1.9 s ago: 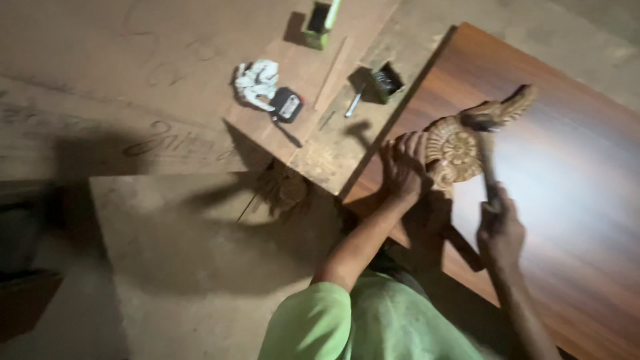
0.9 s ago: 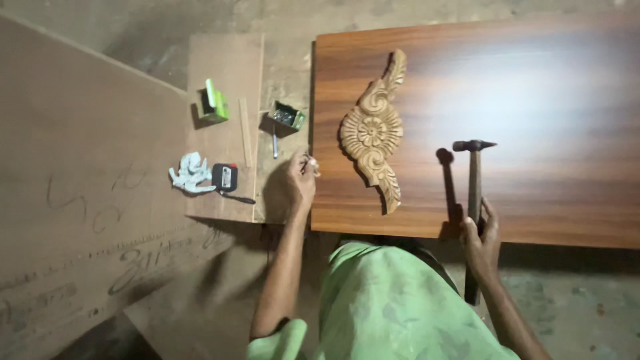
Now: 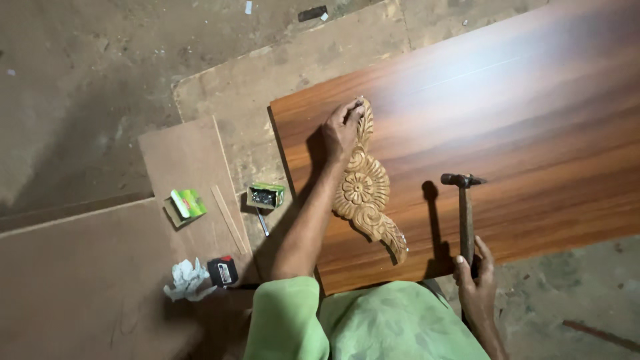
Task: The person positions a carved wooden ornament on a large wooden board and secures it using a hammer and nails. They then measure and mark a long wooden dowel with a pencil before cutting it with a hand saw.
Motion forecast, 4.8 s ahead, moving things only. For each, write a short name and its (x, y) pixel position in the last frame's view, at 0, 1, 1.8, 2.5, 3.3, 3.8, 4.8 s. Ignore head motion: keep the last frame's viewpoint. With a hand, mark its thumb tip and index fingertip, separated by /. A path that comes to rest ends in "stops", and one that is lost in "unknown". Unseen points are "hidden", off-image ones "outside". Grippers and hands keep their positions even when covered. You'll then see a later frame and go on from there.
hammer with wooden handle: (467, 242) (436, 153) (435, 144) (449, 143) (421, 187) (411, 241) (399, 300)
long metal nail: (357, 105) hidden hidden hidden hidden (300, 261) (269, 296)
left hand: (358, 112)/(355, 102) (360, 112)/(361, 106) (360, 112)/(359, 102) (362, 114)/(359, 104) (320, 166)/(323, 156) (310, 247)/(303, 243) (278, 286)/(272, 280)
right hand: (460, 260)/(476, 240) (434, 159)/(423, 133) (436, 153)/(427, 129) (433, 152)/(431, 125) (418, 204)/(423, 171) (410, 259)/(411, 225) (401, 311)/(388, 287)

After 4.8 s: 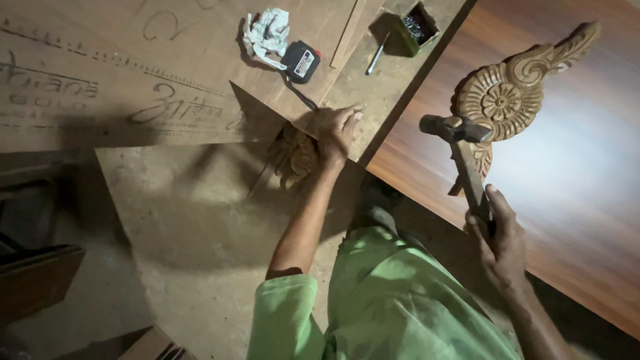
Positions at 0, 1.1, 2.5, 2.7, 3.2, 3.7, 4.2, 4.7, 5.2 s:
hammer with wooden handle: (482, 208) (422, 164) (428, 163) (413, 165) (407, 165) (494, 209) (551, 217) (578, 211) (622, 178)
long metal nail: (355, 111) hidden hidden hidden hidden hidden (440, 84) (584, 25) (597, 30)
left hand: (354, 117)/(357, 107) (361, 121)/(362, 112) (363, 119)/(363, 113) (362, 122)/(362, 116) (363, 121)/(364, 116) (342, 104)/(342, 101) (450, 85)/(457, 74) (588, 27)/(593, 23) (587, 40)/(597, 31)
right hand: (468, 219)/(490, 188) (418, 174)/(421, 151) (425, 175)/(427, 154) (408, 180)/(410, 151) (411, 181)/(413, 152) (481, 224)/(509, 193) (539, 222)/(577, 202) (566, 211)/(603, 207) (602, 185)/outside

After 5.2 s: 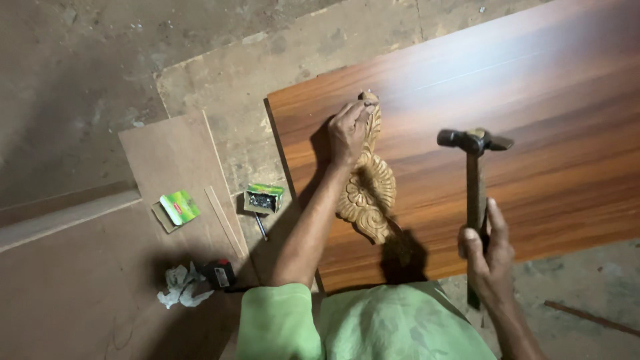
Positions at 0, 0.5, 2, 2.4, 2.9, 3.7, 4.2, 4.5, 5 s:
hammer with wooden handle: (476, 215) (457, 169) (501, 258) (490, 277) (456, 238) (525, 259) (494, 255) (450, 240) (482, 269)
long metal nail: (368, 102) hidden (369, 163) (383, 179) (382, 178) (382, 178) hidden hidden hidden
left hand: (369, 111)/(369, 103) (372, 114)/(368, 102) (369, 170)/(373, 162) (381, 182)/(384, 172) (377, 180)/(378, 174) (382, 183)/(386, 176) (378, 179)/(384, 172) (373, 183)/(383, 172) (342, 187)/(344, 179)
right hand: (468, 231)/(491, 198) (449, 177)/(453, 149) (489, 255)/(519, 235) (485, 280)/(496, 258) (454, 246)/(446, 224) (521, 268)/(525, 268) (492, 263)/(498, 245) (456, 247)/(453, 225) (476, 281)/(493, 251)

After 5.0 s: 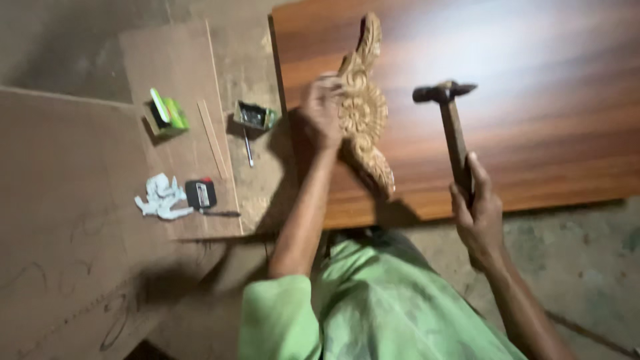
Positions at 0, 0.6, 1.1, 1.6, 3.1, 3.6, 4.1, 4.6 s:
hammer with wooden handle: (462, 175) (446, 165) (413, 157) (509, 130) (484, 242) (485, 256) (456, 236) (460, 239)
long metal nail: hidden (326, 100) hidden hidden (390, 191) (392, 197) hidden hidden
left hand: (335, 91)/(338, 83) (326, 106)/(327, 96) (326, 117)/(328, 96) (327, 110)/(330, 100) (386, 182)/(389, 176) (388, 190)/(391, 182) (386, 189)/(387, 185) (382, 196)/(389, 184)
right hand: (455, 188)/(475, 154) (438, 179)/(454, 143) (407, 164)/(407, 135) (412, 158)/(408, 126) (475, 253)/(495, 223) (475, 263)/(493, 237) (465, 249)/(453, 222) (476, 247)/(450, 221)

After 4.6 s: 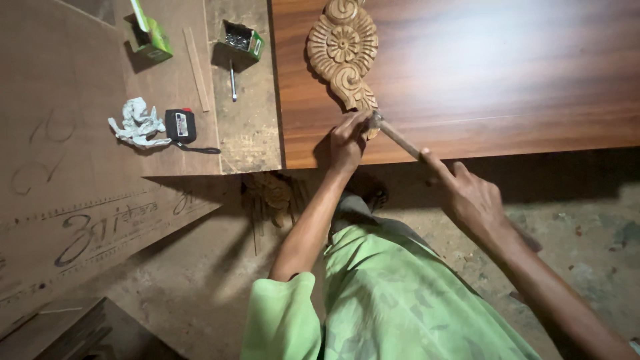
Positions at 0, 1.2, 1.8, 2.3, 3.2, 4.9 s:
hammer with wooden handle: (442, 172) (481, 145) (457, 67) (466, 65) (323, 27) hidden
left hand: (363, 126)/(370, 110) (330, 87)/(340, 87) (227, 103)/(222, 97) (271, 91)/(269, 83) (359, 115)/(349, 100) (358, 66)/(351, 60)
right hand: (458, 180)/(433, 153) (480, 162)/(482, 143) (448, 73)/(453, 54) (454, 67)/(465, 48) (328, 32)/(325, 30) (563, 2)/outside

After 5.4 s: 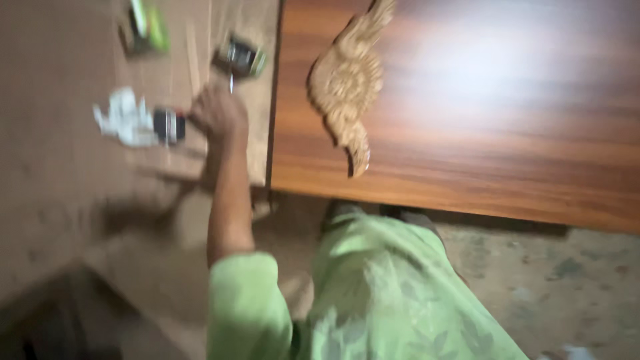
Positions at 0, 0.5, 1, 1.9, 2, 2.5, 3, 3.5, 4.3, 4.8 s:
short pencil: (231, 83) (401, 138) (563, 241) outside outside (586, 329) hidden hidden outside outside
long wooden dowel: hidden (496, 333) (496, 333) (496, 333) (496, 333) (496, 333) (500, 335) outside outside outside
left hand: (229, 94)/(223, 92) (396, 145)/(389, 141) (549, 245)/(543, 241) outside outside (590, 331)/(588, 325) (570, 297)/(566, 293) (561, 316)/(555, 308) outside outside
right hand: (443, 270)/(442, 268) (436, 302)/(427, 296) (448, 340)/(437, 335) (507, 352)/(503, 341) (514, 359)/(509, 348) outside (483, 324)/(477, 325) outside outside outside

